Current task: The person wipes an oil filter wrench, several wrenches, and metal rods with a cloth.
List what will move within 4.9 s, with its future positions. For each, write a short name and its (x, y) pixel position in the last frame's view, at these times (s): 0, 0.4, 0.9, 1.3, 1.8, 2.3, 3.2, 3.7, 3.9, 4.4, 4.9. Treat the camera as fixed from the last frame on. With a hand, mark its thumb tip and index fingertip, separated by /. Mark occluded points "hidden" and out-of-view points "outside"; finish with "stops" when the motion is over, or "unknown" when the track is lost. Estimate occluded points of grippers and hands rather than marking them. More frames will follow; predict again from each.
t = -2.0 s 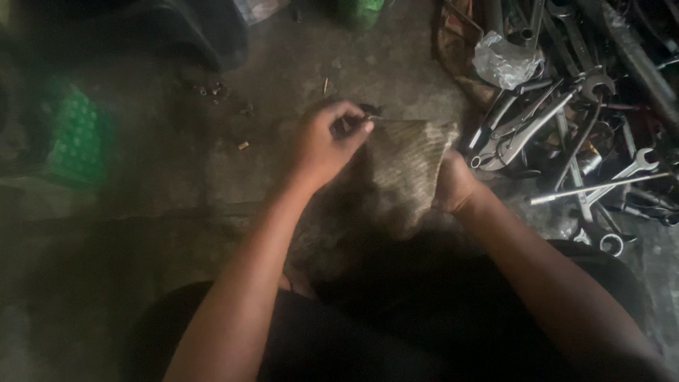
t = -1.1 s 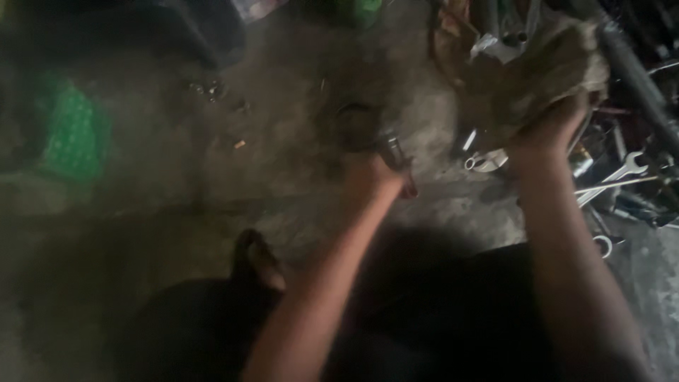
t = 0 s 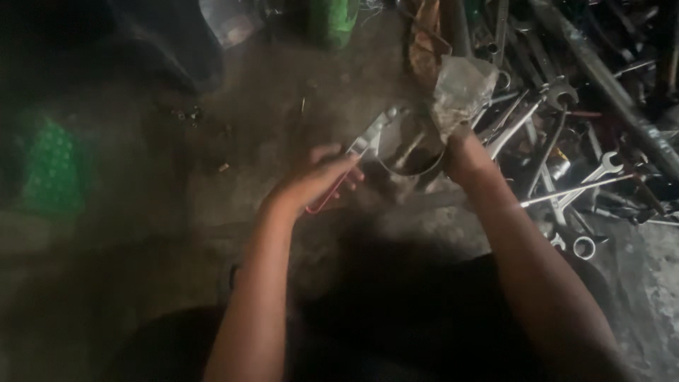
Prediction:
dirty cloth rag: (435, 133) (408, 148) (403, 159) (381, 162) (383, 150) (367, 157) (372, 157) (384, 158) (385, 174) (403, 148) (387, 172)
red-handled oil filter wrench: (369, 143) (354, 153) (355, 149) (331, 136) (329, 163) (348, 190) (354, 188) (354, 201) (337, 213) (356, 143) (358, 155)
left hand: (355, 153)/(359, 165) (371, 151)/(348, 133) (372, 159)/(350, 146) (339, 132)/(320, 134) (348, 135)/(318, 131) (320, 141)/(326, 148) (317, 140)/(325, 156) (333, 151)/(331, 142) (350, 158)/(353, 145) (370, 148)/(344, 129) (356, 161)/(359, 143)
right hand: (435, 123)/(423, 124) (414, 142)/(402, 128) (414, 148)/(406, 156) (384, 143)/(367, 155) (395, 133)/(377, 132) (369, 141)/(363, 137) (367, 170)/(359, 171) (387, 127)/(374, 140) (387, 147)/(377, 166) (417, 112)/(401, 116) (389, 151)/(381, 170)

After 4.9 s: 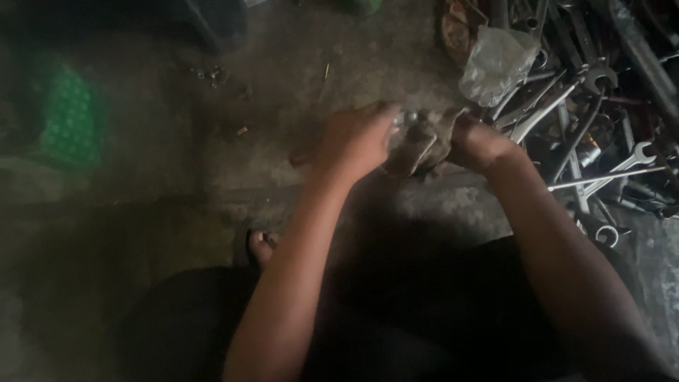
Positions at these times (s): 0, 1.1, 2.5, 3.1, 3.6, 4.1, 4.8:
dirty cloth rag: (422, 143) (447, 98) (510, 95) (467, 102) (469, 106) (474, 113) (466, 103)
red-handled oil filter wrench: (397, 121) (389, 117) (395, 103) (438, 133) (431, 130) (450, 155) (422, 129)
left hand: (393, 127)/(399, 108) (386, 117)/(381, 117) (406, 119)/(380, 86) (419, 153)/(421, 129) (413, 144)/(410, 93) (413, 169)/(445, 133) (428, 151)/(419, 106)
right hand: (429, 120)/(416, 141) (441, 86)/(428, 89) (533, 62)/(499, 52) (482, 75)/(463, 78) (480, 74)/(461, 86) (493, 86)/(471, 89) (466, 97)/(453, 88)

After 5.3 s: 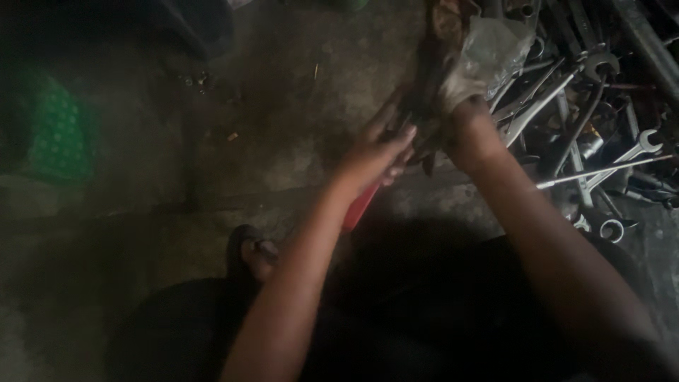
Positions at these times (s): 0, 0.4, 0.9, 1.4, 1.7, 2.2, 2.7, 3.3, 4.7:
dirty cloth rag: (454, 95) (485, 85) (407, 148) (380, 179) (392, 152) (377, 186) (388, 193) (406, 136) (415, 143)
red-handled oil filter wrench: (408, 119) (369, 116) (348, 113) (361, 116) (356, 116) (336, 113) (334, 125) (386, 114) (394, 121)
left hand: (416, 137)/(397, 97) (392, 118)/(394, 119) (338, 96)/(362, 90) (352, 100)/(360, 81) (339, 95)/(376, 94) (312, 89)/(342, 79) (321, 102)/(332, 93) (382, 117)/(388, 106) (385, 124)/(410, 111)
right hand: (444, 88)/(431, 84) (559, 44)/(498, 35) (387, 143)/(388, 142) (371, 180)/(370, 176) (374, 161)/(387, 169) (366, 189)/(372, 195) (379, 182)/(378, 189) (392, 137)/(390, 137) (406, 138)/(399, 135)

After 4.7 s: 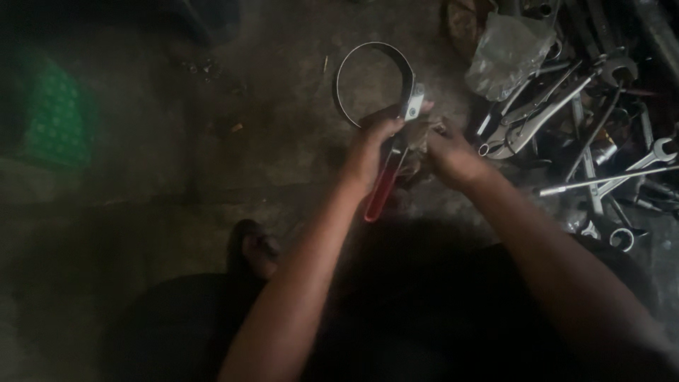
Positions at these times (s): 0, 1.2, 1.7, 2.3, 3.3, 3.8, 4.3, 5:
dirty cloth rag: (424, 140) (453, 117) (456, 113) (502, 91) (448, 99) (461, 129) (533, 89) hidden
red-handled oil filter wrench: (405, 117) (408, 132) (425, 129) (431, 111) (426, 93) (398, 114) (267, 135) (279, 132)
left hand: (397, 119)/(423, 107) (413, 123)/(398, 159) (407, 156)/(408, 133) (416, 134)/(390, 111) (410, 140)/(399, 139) (382, 134)/(370, 129) (267, 139)/(255, 134) (482, 160)/(470, 143)
right hand: (416, 135)/(409, 131) (460, 126)/(461, 111) (456, 110)/(452, 101) (503, 83)/(510, 68) (426, 114)/(429, 96) (515, 55)/(495, 51) (617, 59)/(568, 53) (527, 144)/(505, 141)

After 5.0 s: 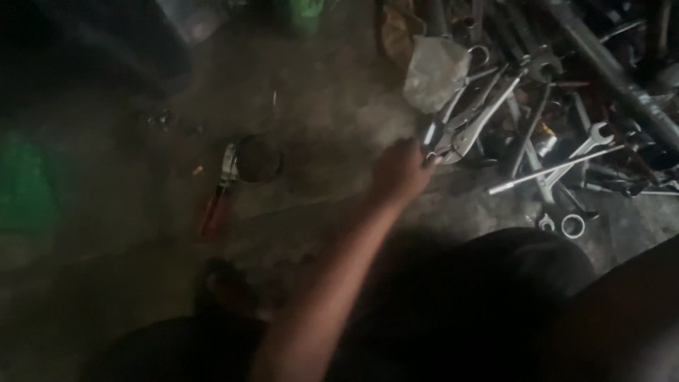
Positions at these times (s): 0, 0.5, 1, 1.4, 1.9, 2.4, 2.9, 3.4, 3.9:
dirty cloth rag: hidden hidden (383, 130) (429, 92) (445, 100) (437, 110) (437, 100) (432, 98) (406, 117)
long combination wrench: (438, 115) (455, 63) (368, 59) (408, 86) (427, 96) (423, 95) (409, 95) (403, 102) (388, 106)
crumpled clear plastic bag: (435, 72) (421, 64) (384, 55) stops
left hand: (432, 161)/(419, 147) (467, 101)/(460, 104) (363, 154)/(359, 144) (391, 155)/(391, 145) (405, 164)/(399, 151) (396, 142)/(394, 129) (390, 152)/(388, 143) (387, 153)/(384, 142) (379, 153)/(373, 143)
right hand: (459, 142)/(443, 141) (448, 154)/(437, 148) (414, 96)/(410, 91) (447, 81)/(435, 83) (448, 97)/(434, 89) (447, 82)/(430, 83) (438, 121)/(438, 123) (423, 98)/(413, 98) (388, 121)/(388, 112)

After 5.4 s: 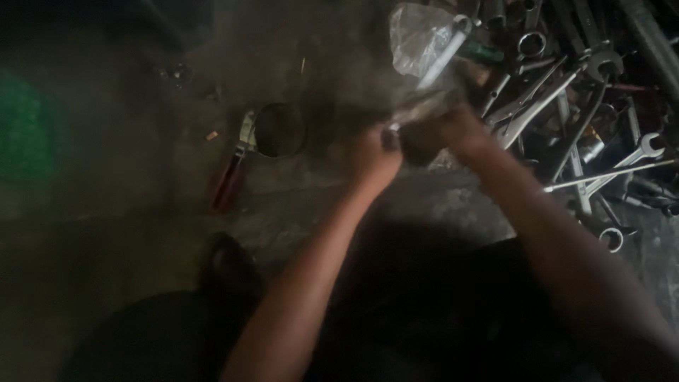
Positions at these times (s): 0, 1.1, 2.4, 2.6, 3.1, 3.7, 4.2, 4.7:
dirty cloth rag: (424, 119) (488, 70) (479, 76) (440, 112) (477, 91) (500, 79) (516, 63) (528, 64)
long combination wrench: (422, 87) (406, 69) (384, 114) (364, 118) (424, 111) (439, 101) (454, 105) (460, 110)
left hand: (393, 136)/(394, 134) (394, 129)/(396, 126) (344, 129)/(338, 108) (318, 97)/(306, 91) (354, 123)/(349, 111) (400, 148)/(374, 124) (421, 148)/(410, 181) (423, 147)/(403, 167)
right hand: (429, 112)/(423, 100) (472, 83)/(480, 60) (485, 65)/(473, 64) (433, 132)/(428, 89) (487, 72)/(492, 49) (518, 44)/(492, 38) (553, 45)/(516, 32) (530, 61)/(517, 45)

